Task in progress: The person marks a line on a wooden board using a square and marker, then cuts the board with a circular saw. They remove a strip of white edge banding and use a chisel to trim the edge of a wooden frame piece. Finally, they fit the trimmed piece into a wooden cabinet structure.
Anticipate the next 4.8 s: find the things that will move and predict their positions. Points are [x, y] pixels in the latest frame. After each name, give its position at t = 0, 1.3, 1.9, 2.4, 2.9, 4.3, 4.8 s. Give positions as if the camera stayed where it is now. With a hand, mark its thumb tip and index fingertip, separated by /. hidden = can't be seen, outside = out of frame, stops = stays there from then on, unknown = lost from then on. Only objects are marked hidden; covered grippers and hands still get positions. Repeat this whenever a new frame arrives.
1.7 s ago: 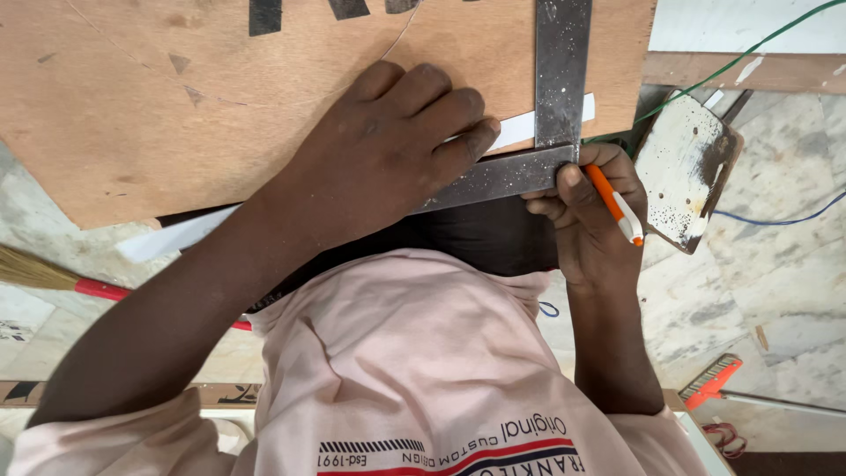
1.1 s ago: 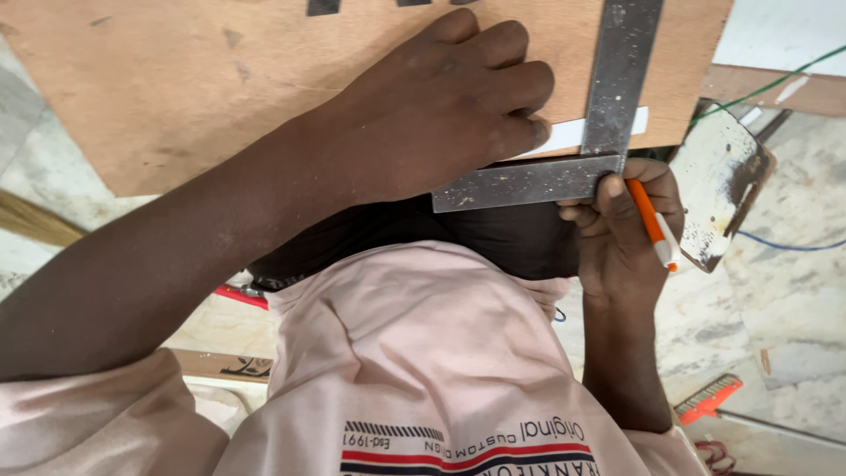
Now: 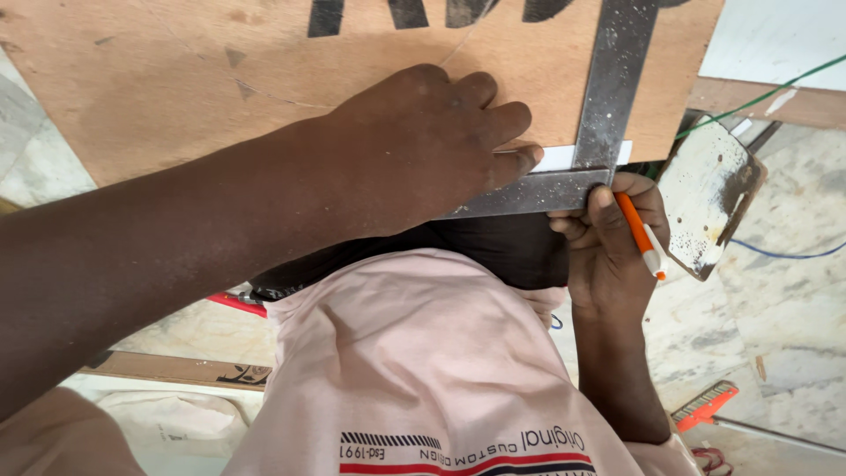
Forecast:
white edge banding strip: [554, 157] [368, 195] [380, 193] [371, 185] [374, 179] [366, 179] [363, 174]
metal try square: [604, 119] [597, 129] [590, 120] [591, 118] [596, 114] [588, 111] [587, 110]
orange and white pen: [640, 234] [635, 243] [630, 230] [682, 251] [669, 223] [688, 217] [686, 217]
left hand: [462, 175]/[520, 148] [491, 232]/[489, 192] [521, 182]/[519, 177] [522, 166]/[502, 176] [519, 172]/[509, 169] [498, 195]/[516, 162] [498, 199]/[515, 158]
right hand: [609, 192]/[607, 182] [606, 201]/[606, 191] [597, 190]/[601, 181] [684, 226]/[683, 184] [638, 185]/[647, 172] [639, 180]/[650, 165] [636, 182]/[648, 160]

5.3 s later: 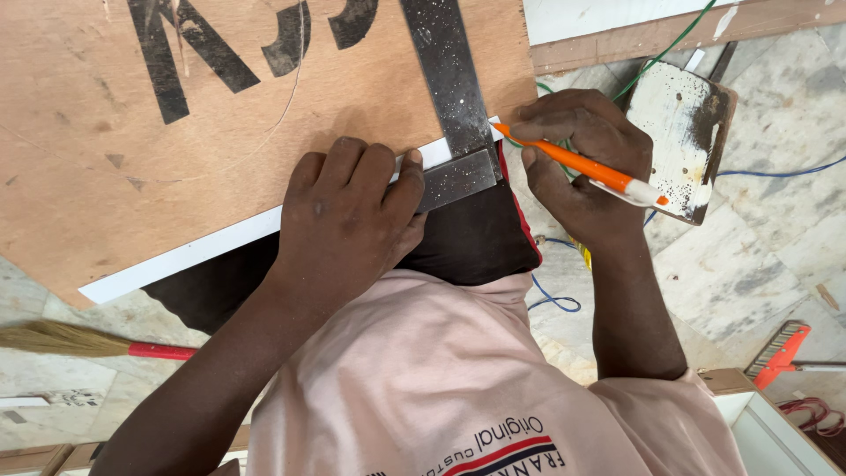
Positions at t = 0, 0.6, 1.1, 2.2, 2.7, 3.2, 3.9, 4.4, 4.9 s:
white edge banding strip: [271, 222] [272, 220] [273, 220] [267, 222] [255, 223] [244, 248] [233, 280] [249, 297] [270, 300]
metal try square: [459, 106] [460, 103] [462, 103] [436, 108] [514, 118] [689, 128] [575, 97] [539, 154] [527, 165]
orange and white pen: [582, 164] [585, 158] [587, 157] [513, 207] [578, 246] [685, 240] [600, 163] [559, 214] [540, 219]
left hand: [413, 204]/[407, 169] [415, 213]/[411, 166] [415, 212]/[411, 164] [396, 182]/[400, 162] [383, 189]/[399, 156] [396, 199]/[402, 167] [394, 205]/[392, 166] [399, 197]/[394, 169] [422, 205]/[417, 180]
right hand: [527, 151]/[522, 138] [525, 145]/[526, 126] [523, 138]/[529, 128] [474, 180]/[493, 165] [536, 204]/[578, 207] [690, 205]/[705, 214] [602, 151]/[607, 152] [567, 206]/[571, 203] [547, 202]/[557, 203]

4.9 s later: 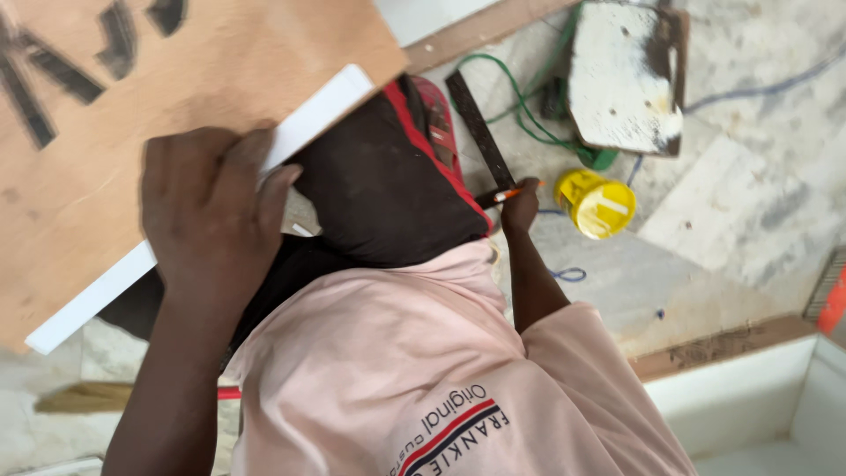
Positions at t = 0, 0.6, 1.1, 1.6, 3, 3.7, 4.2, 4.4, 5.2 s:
white edge banding strip: [140, 260] [135, 216] [160, 200] [211, 179] [148, 215] [241, 164] [243, 181] [234, 184] [251, 172]
metal try square: [485, 143] [476, 132] [479, 138] [480, 143] [516, 44] [391, 43] [404, 55] [395, 53] [386, 50]
orange and white pen: [510, 193] [511, 188] [512, 192] [512, 191] [569, 150] [474, 124] [477, 130] [473, 133] [467, 127]
left hand: [295, 163]/[267, 135] [296, 143]/[278, 107] [313, 137]/[293, 102] [355, 115]/[337, 83] [269, 155]/[278, 114] [393, 185]/[368, 94] [404, 168]/[389, 107] [403, 198]/[378, 107] [396, 158]/[383, 94]
right hand: [514, 175]/[523, 174] [495, 180]/[511, 174] [487, 184]/[504, 178] [490, 185]/[507, 178] [541, 126]/[542, 98] [437, 104]/[451, 83] [444, 109]/[450, 79] [440, 110]/[446, 76] [431, 106]/[444, 68]

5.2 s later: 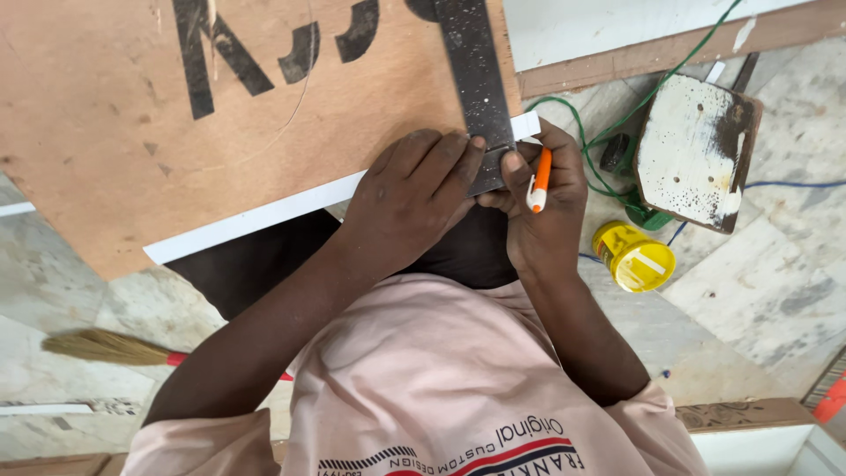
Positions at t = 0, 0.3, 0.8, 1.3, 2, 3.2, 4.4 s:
white edge banding strip: [341, 189] [337, 197] [339, 189] [338, 184] [333, 186] [324, 181] [325, 186]
metal try square: [484, 99] [473, 95] [473, 83] [475, 85] [469, 87] stops
orange and white pen: [541, 178] [555, 167] [538, 171] [557, 159] [556, 157] [525, 181] [541, 181]
left hand: [471, 196]/[477, 141] [468, 204]/[472, 144] [460, 178]/[471, 137] [460, 173]/[474, 133] [454, 177]/[466, 132] [454, 172]/[453, 131] [455, 198]/[458, 139]
right hand: [513, 155]/[529, 121] [530, 138]/[528, 133] [511, 137]/[524, 119] [526, 122]/[524, 123] [521, 118]/[522, 128] [488, 155]/[501, 140] [501, 150]/[505, 141]

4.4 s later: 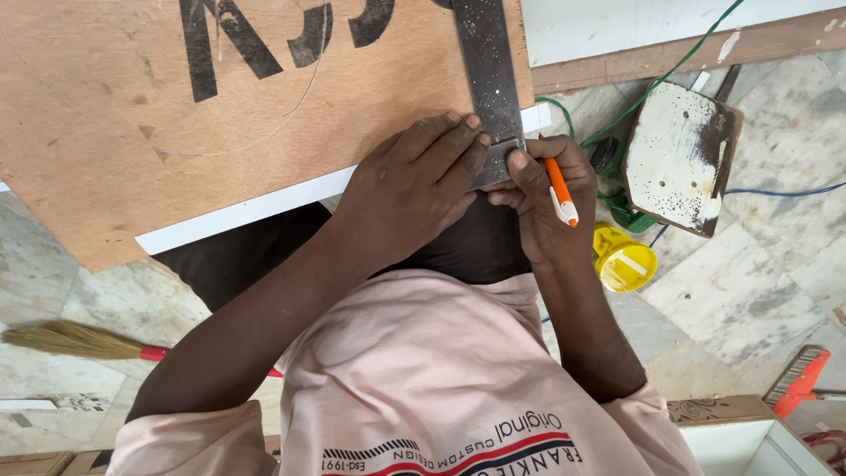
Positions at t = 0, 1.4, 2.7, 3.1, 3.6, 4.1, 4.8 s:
white edge banding strip: [337, 181] [323, 189] [298, 189] [327, 180] [327, 178] [319, 184] [340, 173]
metal try square: [494, 93] [479, 84] [484, 89] [486, 94] [476, 88] [476, 85] [485, 85]
orange and white pen: [560, 189] [540, 157] [516, 216] [531, 212] [538, 207] [516, 233] [509, 228]
left hand: [471, 201]/[480, 141] [458, 182]/[465, 145] [447, 201]/[467, 129] [447, 170]/[462, 134] [440, 165]/[470, 126] [446, 170]/[474, 121] [448, 161]/[483, 116]
right hand: [522, 155]/[526, 145] [515, 119]/[525, 97] [505, 162]/[510, 163] [501, 160]/[506, 163] [498, 163]/[501, 157] [511, 225]/[513, 207] [645, 201]/[647, 187]

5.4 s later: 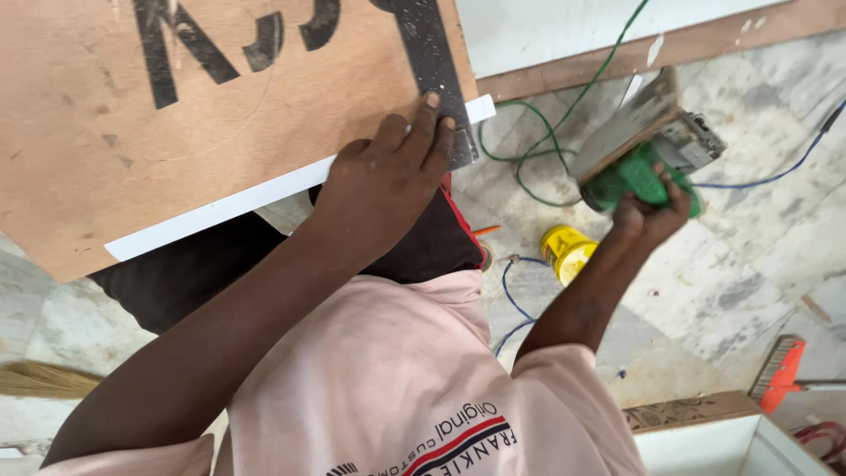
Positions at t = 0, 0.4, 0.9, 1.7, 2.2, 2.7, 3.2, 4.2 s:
white edge banding strip: [299, 178] [298, 181] [287, 182] [278, 184] [323, 164] [295, 191] [296, 181] [304, 170]
metal try square: [443, 82] [444, 91] [429, 87] [424, 86] [452, 43] [444, 82] [450, 76] [450, 67]
green circular saw with wooden base: [645, 148] [650, 269] [605, 252] [570, 193] [601, 191] [593, 167] [590, 160] [590, 156]
left hand: [423, 162]/[441, 116] [416, 157]/[440, 115] [405, 157]/[426, 116] [415, 159]/[424, 119] [450, 146]/[451, 99] [439, 160]/[441, 123] [433, 152]/[447, 109] [434, 148]/[444, 104]
right hand: [675, 182]/[679, 175] [724, 279]/[722, 262] [689, 314]/[703, 274] [658, 288]/[701, 226] [702, 294]/[729, 252] [688, 265]/[718, 221] [677, 261]/[721, 206] [682, 245]/[720, 200]

